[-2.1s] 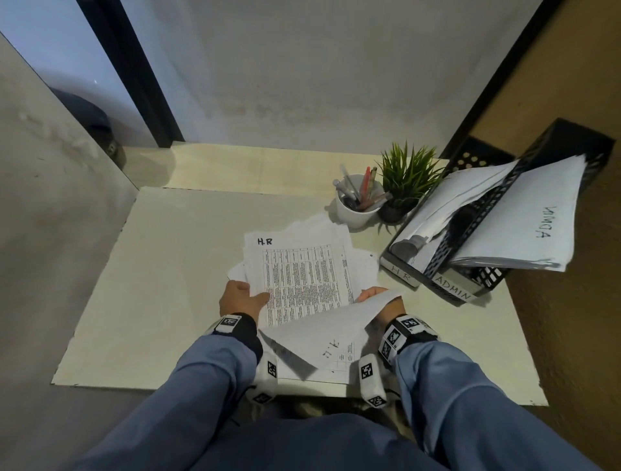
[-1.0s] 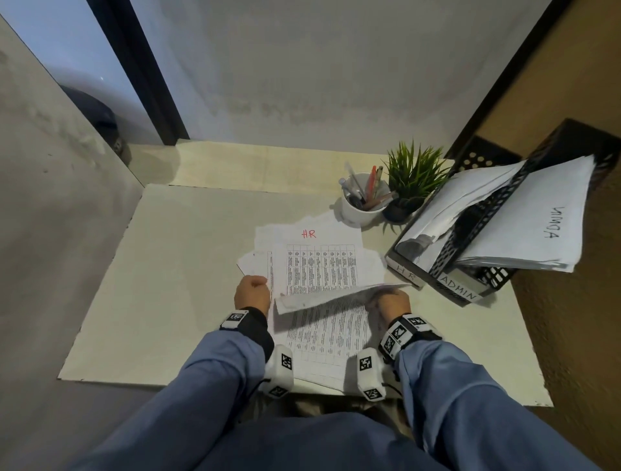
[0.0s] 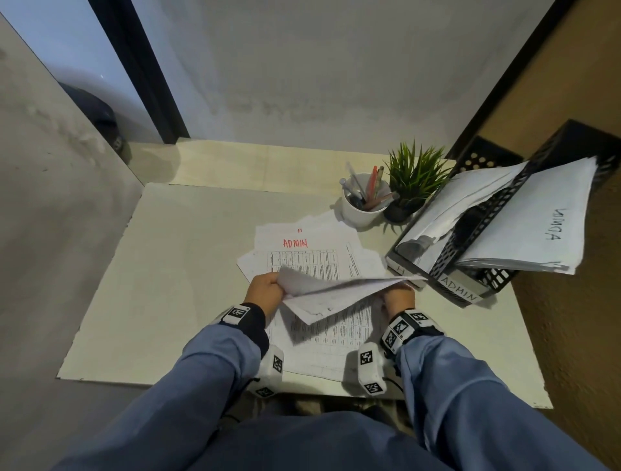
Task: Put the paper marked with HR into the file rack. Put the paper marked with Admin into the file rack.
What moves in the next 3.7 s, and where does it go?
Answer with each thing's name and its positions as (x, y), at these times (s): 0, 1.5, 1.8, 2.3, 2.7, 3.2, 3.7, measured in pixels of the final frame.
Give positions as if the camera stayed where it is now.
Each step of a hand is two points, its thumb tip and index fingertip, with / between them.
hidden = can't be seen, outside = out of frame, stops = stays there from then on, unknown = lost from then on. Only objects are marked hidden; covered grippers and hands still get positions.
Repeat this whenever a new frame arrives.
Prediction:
bunch of HR papers: (335, 291) (421, 158) (463, 171) (462, 185) (454, 197) stops
bunch of ADMIN papers: (309, 264) (309, 264) (309, 264) (309, 264) (309, 264) (320, 290) (306, 293)
left hand: (279, 291)/(289, 289) (397, 142)/(409, 135) (449, 143)/(461, 134) (451, 197)/(450, 188) (396, 184)/(400, 182) (276, 287)/(250, 282) (265, 281)/(267, 265)
right hand: (383, 289)/(382, 286) (424, 216)/(434, 228) (469, 202)/(463, 201) (452, 202)/(467, 194) (435, 214)/(439, 212) (356, 300)/(369, 295) (341, 303)/(349, 291)

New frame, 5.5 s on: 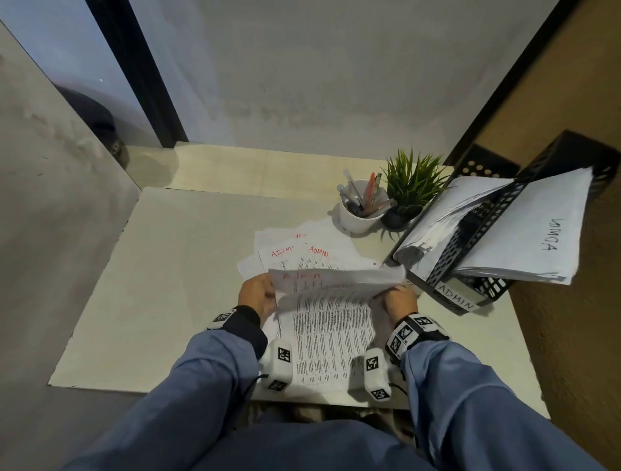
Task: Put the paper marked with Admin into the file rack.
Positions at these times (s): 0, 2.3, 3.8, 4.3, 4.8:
bunch of ADMIN papers: (328, 311) (332, 311) (359, 254) (583, 178) outside
left hand: (273, 291)/(281, 286) (273, 309)/(285, 303) (322, 252)/(317, 271) (510, 179)/(523, 196) (539, 223)/(565, 193)
right hand: (382, 290)/(376, 285) (378, 289)/(374, 284) (386, 254)/(385, 245) (530, 252)/(536, 257) (579, 243)/(565, 247)

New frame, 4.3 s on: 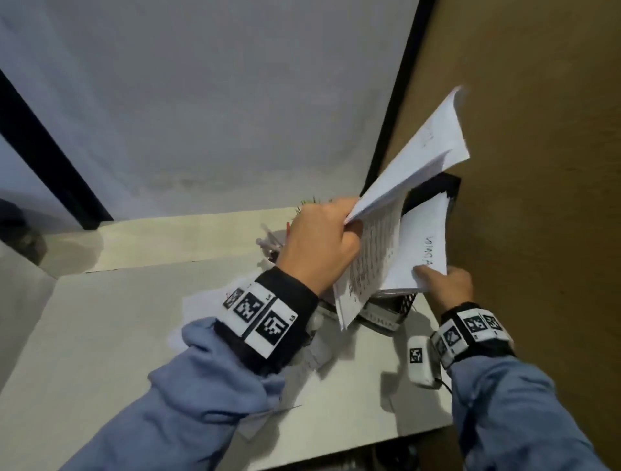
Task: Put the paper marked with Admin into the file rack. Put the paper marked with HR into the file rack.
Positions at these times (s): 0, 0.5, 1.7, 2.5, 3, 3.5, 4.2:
bunch of ADMIN papers: (388, 214) (465, 214) (415, 253) stops
bunch of HR papers: (218, 316) (218, 316) (237, 352) (219, 352) (229, 370) (236, 365) (236, 371)
left hand: (346, 221)/(355, 233) (405, 245)/(419, 217) (200, 368)/(176, 362) (179, 372)/(197, 359) (208, 351)/(185, 375) (195, 369)/(206, 353) (207, 373)/(218, 374)
right hand: (413, 269)/(424, 271) (442, 254)/(439, 259) (290, 353)/(297, 338) (284, 355)/(301, 334) (295, 333)/(298, 330) (308, 327)/(306, 321) (294, 348)/(297, 339)

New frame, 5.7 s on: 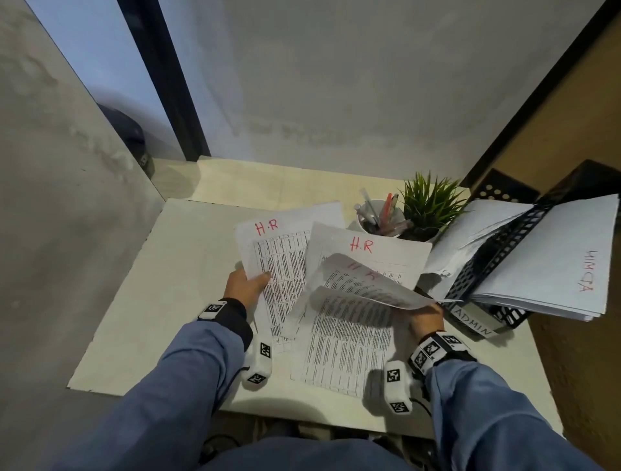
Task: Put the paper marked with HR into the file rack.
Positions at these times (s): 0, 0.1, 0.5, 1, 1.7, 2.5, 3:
bunch of HR papers: (335, 306) (337, 307) (339, 323) (343, 247) (347, 262) (437, 176) (490, 196)
left hand: (270, 275)/(261, 268) (274, 278)/(268, 270) (293, 268)/(295, 275) (313, 252)/(305, 246) (313, 265)/(311, 262) (398, 167)/(399, 171) (466, 173)/(458, 178)

